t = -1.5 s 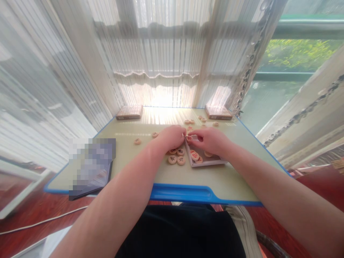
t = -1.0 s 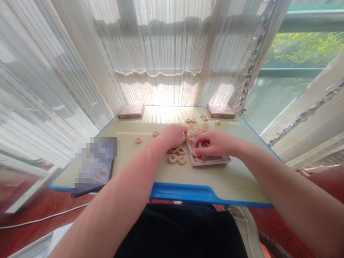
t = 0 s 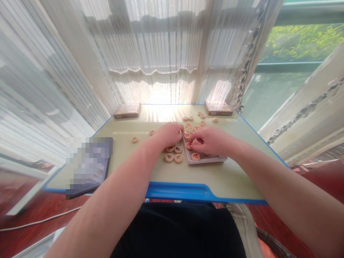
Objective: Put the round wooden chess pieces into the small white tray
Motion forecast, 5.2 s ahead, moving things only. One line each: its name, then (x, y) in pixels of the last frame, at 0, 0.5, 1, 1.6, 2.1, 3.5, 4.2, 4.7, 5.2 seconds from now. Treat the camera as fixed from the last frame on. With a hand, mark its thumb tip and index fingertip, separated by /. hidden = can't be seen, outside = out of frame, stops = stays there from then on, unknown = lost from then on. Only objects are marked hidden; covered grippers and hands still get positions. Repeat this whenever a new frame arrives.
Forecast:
round wooden chess piece, red character: (195, 156) (195, 156) (195, 156) (195, 156) (194, 155) (190, 150) stops
round wooden chess piece, red character and blank back: (206, 151) (206, 151) (206, 151) (206, 151) hidden hidden (201, 146) (203, 133) (209, 121)
right hand: (191, 146)/(191, 145) (196, 143)/(196, 142) (192, 142)/(194, 140) (190, 143)/(191, 141) (196, 156)/(198, 155) (192, 151)/(195, 151) (205, 149)/(203, 148) (205, 132)/(201, 134) (209, 119)/(206, 121)

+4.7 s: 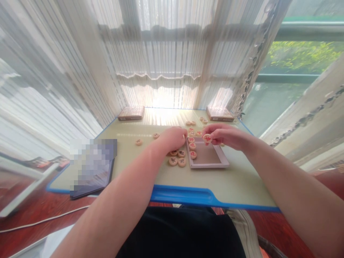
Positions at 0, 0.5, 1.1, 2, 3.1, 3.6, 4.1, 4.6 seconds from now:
round wooden chess piece, red character and blank back: (207, 138) (212, 126) (201, 151) hidden (205, 134) stops
right hand: (209, 137)/(205, 138) (212, 125)/(209, 126) (201, 155)/(197, 152) (195, 158)/(196, 158) (203, 133)/(202, 133) (206, 134)/(208, 137) (208, 135)/(206, 137) (207, 134)/(205, 136)

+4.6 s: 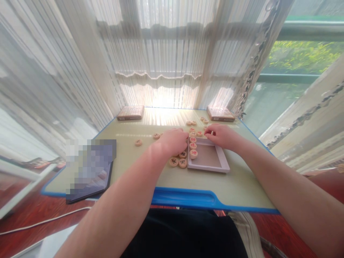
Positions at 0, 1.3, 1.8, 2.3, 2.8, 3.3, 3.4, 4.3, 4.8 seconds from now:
round wooden chess piece, red character and blank back: (207, 135) (205, 134) (204, 135) (207, 137) (207, 136) hidden hidden hidden (204, 157)
right hand: (208, 135)/(206, 136) (205, 133)/(202, 135) (204, 135)/(202, 136) (207, 137)/(207, 140) (207, 136)/(206, 136) (207, 143)/(202, 140) (207, 145)/(201, 142) (211, 151)/(206, 152) (207, 155)/(207, 157)

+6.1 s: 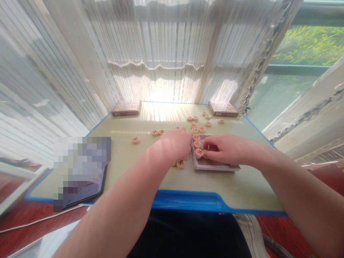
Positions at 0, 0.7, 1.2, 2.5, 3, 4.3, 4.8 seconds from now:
round wooden chess piece, red character and blank back: (206, 154) (207, 157) (207, 157) (203, 163) (209, 158) (216, 161) (212, 156)
left hand: (190, 146)/(188, 143) (187, 141)/(187, 141) (188, 138)/(186, 140) (187, 138)/(187, 140) (186, 138)/(187, 140) (188, 137)/(188, 139) (189, 137)/(189, 138)
right hand: (204, 153)/(210, 156) (205, 155)/(211, 157) (206, 153)/(212, 155) (206, 166)/(213, 162) (210, 160)/(210, 156) (216, 160)/(219, 160) (217, 158)/(219, 160)

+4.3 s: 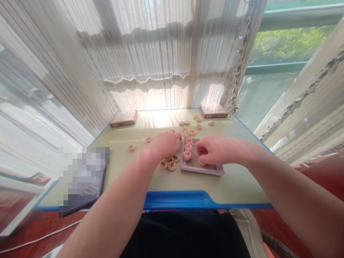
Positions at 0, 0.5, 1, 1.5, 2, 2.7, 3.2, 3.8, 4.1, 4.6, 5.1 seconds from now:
small white tray: (202, 157) (202, 157) (202, 157) (202, 157) (202, 157) (202, 157) (203, 157) (203, 157) (203, 157) (202, 156) (204, 150)
round wooden chess piece, red character and blank back: (202, 161) (199, 157) (199, 161) (200, 159) (195, 164) (189, 164) (188, 164) (188, 164) (188, 164) (187, 163) hidden
right hand: (203, 159)/(206, 159) (204, 158)/(206, 160) (201, 161)/(204, 160) (206, 162)/(201, 159) (198, 164)/(200, 162) (196, 161)/(202, 160) (194, 156)/(200, 156) (189, 156)/(191, 156) (191, 159)/(191, 158) (190, 164)/(191, 163) (194, 159)/(195, 161)

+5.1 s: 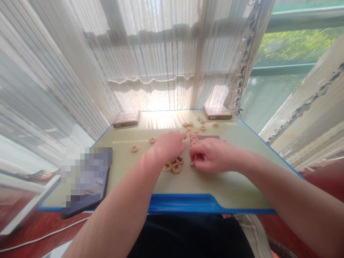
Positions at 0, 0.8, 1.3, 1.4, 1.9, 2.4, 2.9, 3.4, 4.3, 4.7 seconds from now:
left hand: (184, 142)/(185, 142) (184, 144)/(184, 144) (186, 152)/(185, 150) (185, 153)/(185, 151) (185, 149)/(185, 147) (176, 142)/(180, 141) (175, 135)/(178, 135) (172, 137)/(174, 136) (176, 133)/(176, 134) (172, 133)/(176, 133)
right hand: (199, 161)/(200, 163) (197, 161)/(200, 162) (196, 160)/(200, 162) (195, 161)/(199, 162) (195, 159)/(198, 160) (188, 165)/(184, 164) (189, 152)/(185, 152) (185, 171)/(177, 167) (183, 172)/(176, 162) (185, 163)/(178, 159)

